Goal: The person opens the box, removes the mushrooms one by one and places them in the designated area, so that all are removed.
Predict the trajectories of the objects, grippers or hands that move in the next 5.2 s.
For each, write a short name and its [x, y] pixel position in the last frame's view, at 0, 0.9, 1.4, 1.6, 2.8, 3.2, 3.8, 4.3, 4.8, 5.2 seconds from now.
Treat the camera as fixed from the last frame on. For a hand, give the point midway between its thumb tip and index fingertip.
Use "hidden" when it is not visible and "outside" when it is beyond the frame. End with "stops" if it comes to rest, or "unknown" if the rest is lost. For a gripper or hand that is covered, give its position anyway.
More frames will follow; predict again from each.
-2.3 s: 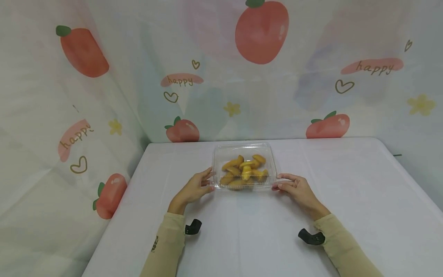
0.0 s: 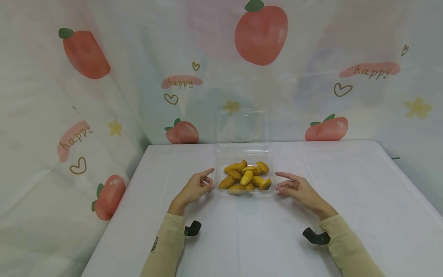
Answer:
bright yellow mushroom: [248, 175] [248, 175] [248, 175] [248, 175] [248, 175] [248, 175] [248, 175] [251, 181] [255, 173] [263, 170]
right hand: [285, 181] [287, 186] [287, 185] [288, 183] [277, 169] [270, 175] [259, 177] [254, 177] [258, 171] [265, 167]

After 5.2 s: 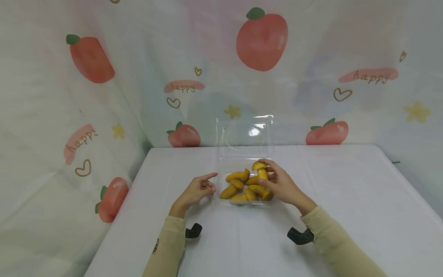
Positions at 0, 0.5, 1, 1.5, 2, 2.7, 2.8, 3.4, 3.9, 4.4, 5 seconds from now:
bright yellow mushroom: [262, 171] [272, 167] [280, 167] [292, 170] [293, 176] [289, 178] stops
right hand: [266, 170] [277, 166] [285, 166] [296, 169] [297, 174] [294, 176] [294, 177] [296, 177] [297, 176] [303, 170] [295, 165]

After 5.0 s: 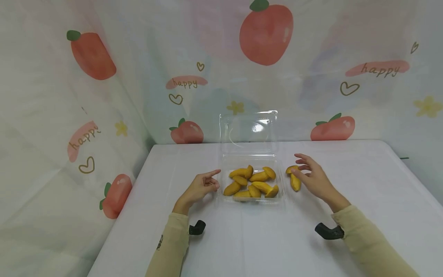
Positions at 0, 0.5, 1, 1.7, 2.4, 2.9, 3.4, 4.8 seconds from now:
dark yellow mushroom: [235, 185] [235, 185] [235, 185] [235, 185] [235, 185] [234, 185] [233, 185] [234, 176]
right hand: [299, 162] [284, 164] [268, 168] [255, 177] [251, 179] [245, 180] [245, 180] [243, 172]

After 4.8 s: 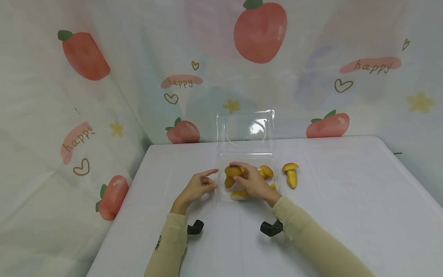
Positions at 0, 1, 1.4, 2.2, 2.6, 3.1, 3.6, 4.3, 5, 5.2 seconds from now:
dark yellow mushroom: [231, 175] [246, 165] [252, 166] [270, 163] [280, 162] [295, 161] [304, 167] [308, 170] [308, 174] [308, 175]
right hand: [240, 171] [255, 159] [260, 160] [278, 155] [288, 154] [304, 151] [312, 155] [317, 159] [317, 162] [317, 163]

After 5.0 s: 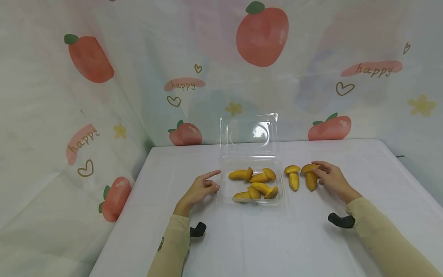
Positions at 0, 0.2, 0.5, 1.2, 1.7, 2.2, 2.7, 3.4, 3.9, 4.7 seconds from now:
right hand: [319, 165] [318, 165] [319, 165] [323, 164] [329, 160] [325, 156] [313, 155] [292, 163] [275, 166] [260, 186]

